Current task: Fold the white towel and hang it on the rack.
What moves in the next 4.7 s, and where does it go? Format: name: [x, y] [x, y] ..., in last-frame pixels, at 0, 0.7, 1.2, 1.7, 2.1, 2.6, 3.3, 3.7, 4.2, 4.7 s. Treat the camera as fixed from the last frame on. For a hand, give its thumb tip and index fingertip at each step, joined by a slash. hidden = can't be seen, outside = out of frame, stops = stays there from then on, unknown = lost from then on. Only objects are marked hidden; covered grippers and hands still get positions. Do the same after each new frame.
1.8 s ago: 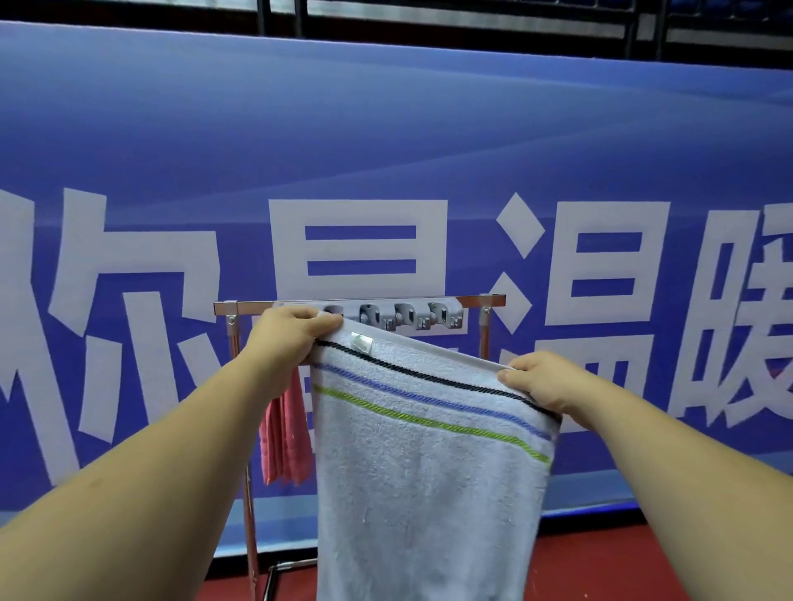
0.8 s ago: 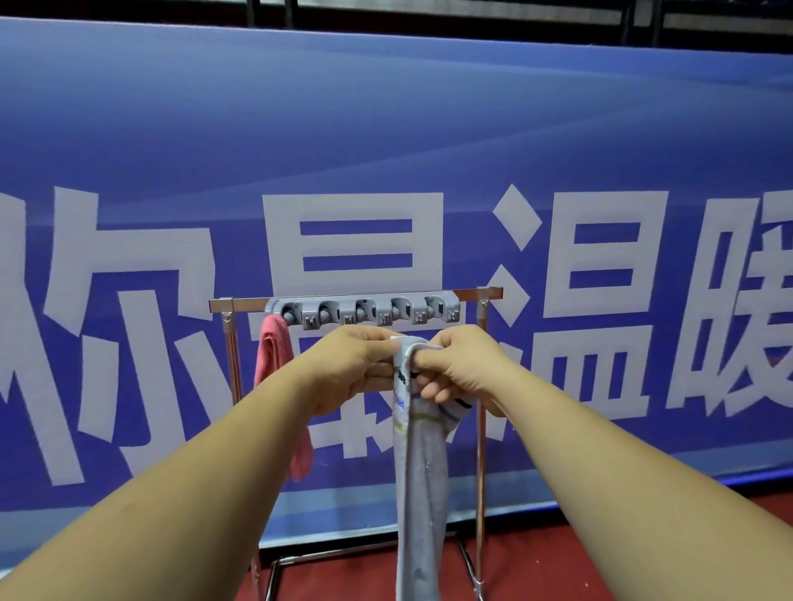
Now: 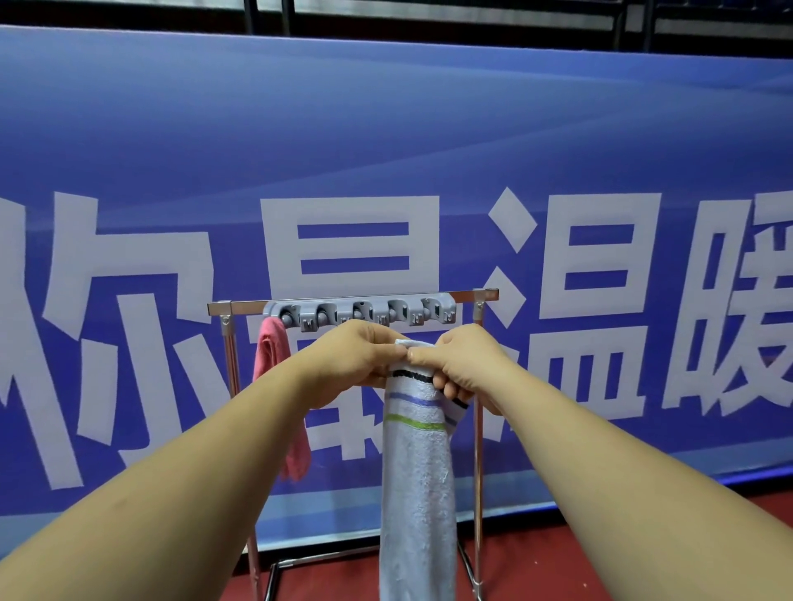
white striped towel: [419, 489] [399, 475] [419, 477] [424, 482] [426, 475] [428, 488] [429, 493] [418, 492] [436, 494] [442, 490]
left hand: [404, 350]/[418, 354] [355, 336]/[363, 340] [349, 332]/[354, 338] [357, 343]/[365, 346] [359, 348]/[371, 352] [383, 358]/[397, 362] [408, 354]/[418, 354] [404, 357]/[415, 347] [410, 355]/[422, 335] [426, 397]/[412, 377]
right hand: [406, 350]/[426, 369] [442, 341]/[452, 351] [445, 325]/[447, 308] [444, 339]/[453, 331] [456, 336]/[458, 345] [442, 351]/[443, 349] [424, 352]/[414, 362] [442, 356]/[420, 349] [434, 339]/[425, 337] [457, 319]/[442, 316]

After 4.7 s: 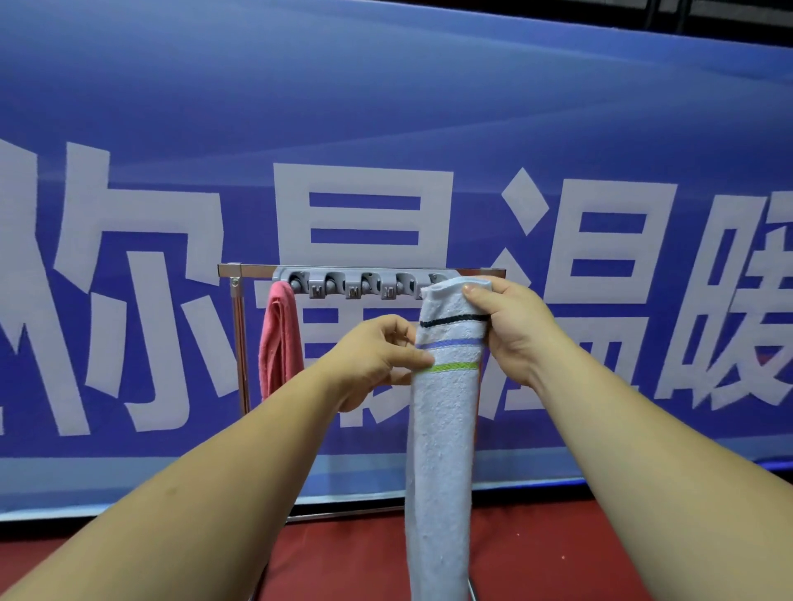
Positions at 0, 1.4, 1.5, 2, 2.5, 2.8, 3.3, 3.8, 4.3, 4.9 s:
white striped towel: [441, 452] [463, 441] [461, 440] [470, 431] [489, 444] [459, 510] [445, 460] [446, 507] [437, 530] [410, 505]
left hand: [431, 366]/[419, 345] [449, 383]/[439, 373] [449, 381]/[438, 368] [457, 361]/[443, 357] [462, 394]/[457, 388] [435, 447]/[443, 445] [421, 396]/[429, 389] [429, 466]/[435, 461] [411, 527]/[421, 464] [424, 522]/[395, 453]
right hand: [466, 292]/[451, 289] [486, 272]/[473, 266] [484, 271]/[472, 265] [494, 267]/[480, 252] [487, 276]/[490, 289] [463, 424]/[464, 474] [442, 402]/[438, 390] [452, 428]/[440, 443] [436, 504]/[431, 513] [428, 524]/[449, 497]

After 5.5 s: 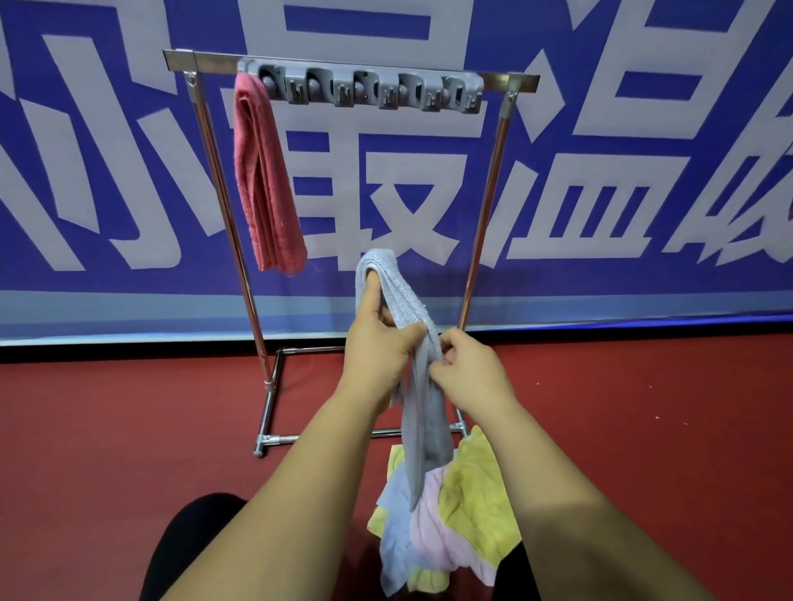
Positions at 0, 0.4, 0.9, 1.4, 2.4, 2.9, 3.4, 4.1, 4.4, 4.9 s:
white striped towel: [415, 322] [401, 302] [422, 330] [430, 354] [443, 400] [420, 350] [427, 313] [453, 287] [406, 195] [345, 150]
left hand: [416, 331]/[378, 264] [409, 317]/[365, 256] [422, 324]/[402, 256] [421, 323]/[408, 275] [426, 365]/[441, 356] [397, 318]/[408, 294] [415, 269]/[438, 245] [371, 190]/[386, 210] [385, 116]/[396, 137] [326, 76]/[334, 80]
right hand: [435, 366]/[433, 352] [430, 354]/[438, 346] [434, 334]/[420, 346] [447, 342]/[439, 334] [450, 362]/[439, 369] [436, 426]/[432, 425] [452, 230]/[431, 256] [436, 207]/[430, 217] [419, 88]/[397, 98] [345, 80]/[353, 120]

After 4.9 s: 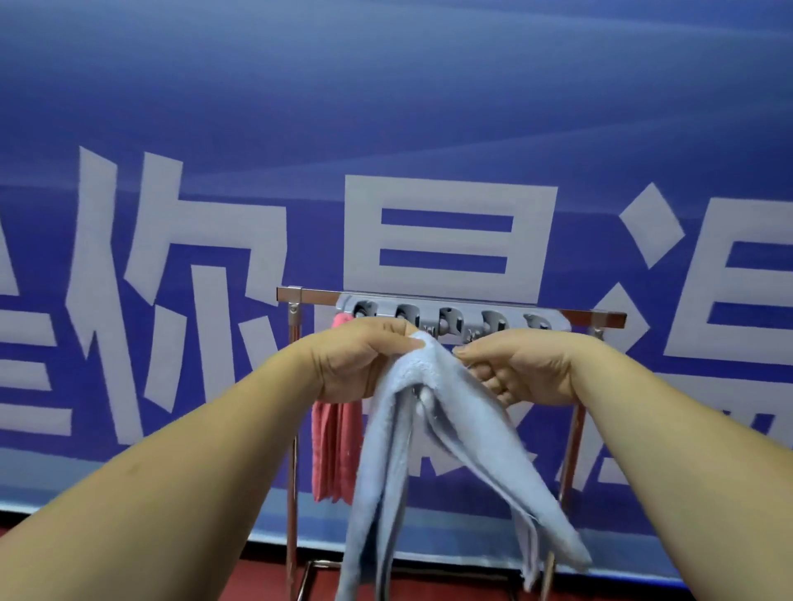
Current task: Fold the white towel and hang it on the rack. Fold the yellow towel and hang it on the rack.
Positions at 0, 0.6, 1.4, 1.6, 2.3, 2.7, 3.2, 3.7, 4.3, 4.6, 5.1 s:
white striped towel: [434, 409] [408, 374] [380, 397] [382, 414] [384, 419] [377, 410] stops
left hand: [426, 354]/[431, 351] [391, 320]/[402, 324] [373, 344]/[377, 329] [373, 349]/[371, 338] [383, 350]/[375, 337] [366, 351]/[375, 333] [351, 340]/[368, 311] [360, 424]/[373, 386] [478, 493]/[458, 439] [521, 588]/[502, 520] outside
right hand: [446, 362]/[447, 389] [418, 327]/[417, 333] [393, 335]/[388, 327] [385, 352]/[391, 340] [396, 338]/[393, 333] [402, 361]/[395, 326] [443, 353]/[432, 339] [497, 463]/[487, 417] [564, 531]/[574, 482] outside/[629, 588] outside

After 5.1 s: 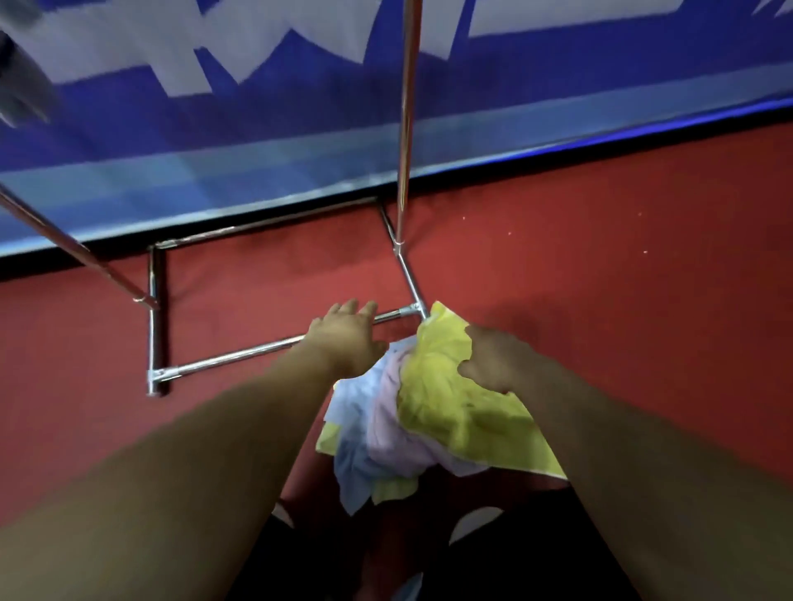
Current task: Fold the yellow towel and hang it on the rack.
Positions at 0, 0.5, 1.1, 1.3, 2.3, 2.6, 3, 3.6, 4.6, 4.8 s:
yellow patterned towel: [465, 403] [465, 403] [438, 349] [436, 348] [376, 306] [362, 288] hidden hidden hidden hidden
left hand: [386, 341]/[371, 297] [380, 391]/[369, 354] [374, 405]/[375, 374] [374, 403]/[374, 376] [381, 372]/[387, 371] [393, 334]/[398, 334] [288, 121]/[271, 114] unknown
right hand: [461, 366]/[471, 341] [410, 407]/[418, 392] [407, 428]/[407, 411] [410, 422]/[407, 405] [394, 400]/[388, 404] [426, 363]/[413, 339] [385, 284]/[371, 268] unknown

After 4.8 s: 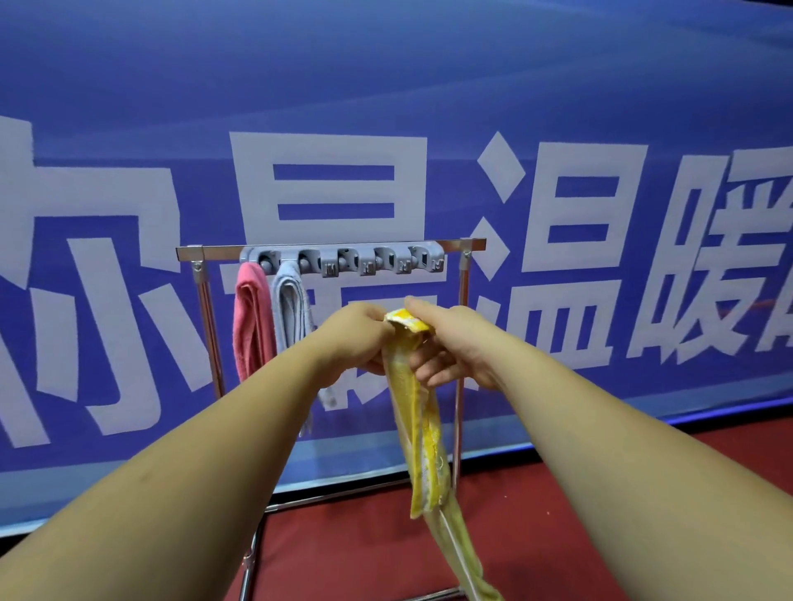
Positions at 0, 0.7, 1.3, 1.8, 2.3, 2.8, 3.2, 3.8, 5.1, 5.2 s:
yellow patterned towel: [428, 459] [401, 447] [432, 471] [439, 463] [426, 464] [456, 501] [440, 517] [445, 547] outside outside
left hand: [391, 334]/[401, 344] [384, 334]/[383, 348] [403, 330]/[407, 354] [415, 316]/[416, 347] [430, 335]/[426, 349] [418, 354]/[431, 376] [384, 388]/[396, 408] [344, 420]/[357, 427] [458, 515]/[464, 493] [466, 527]/[466, 495]
right hand: [406, 303]/[406, 346] [436, 358]/[443, 373] [435, 332]/[421, 357] [419, 335]/[415, 351] [416, 355]/[429, 373] [421, 354]/[446, 381] [438, 406]/[456, 423] [509, 450]/[527, 463] [475, 501]/[464, 510] [473, 503]/[462, 514]

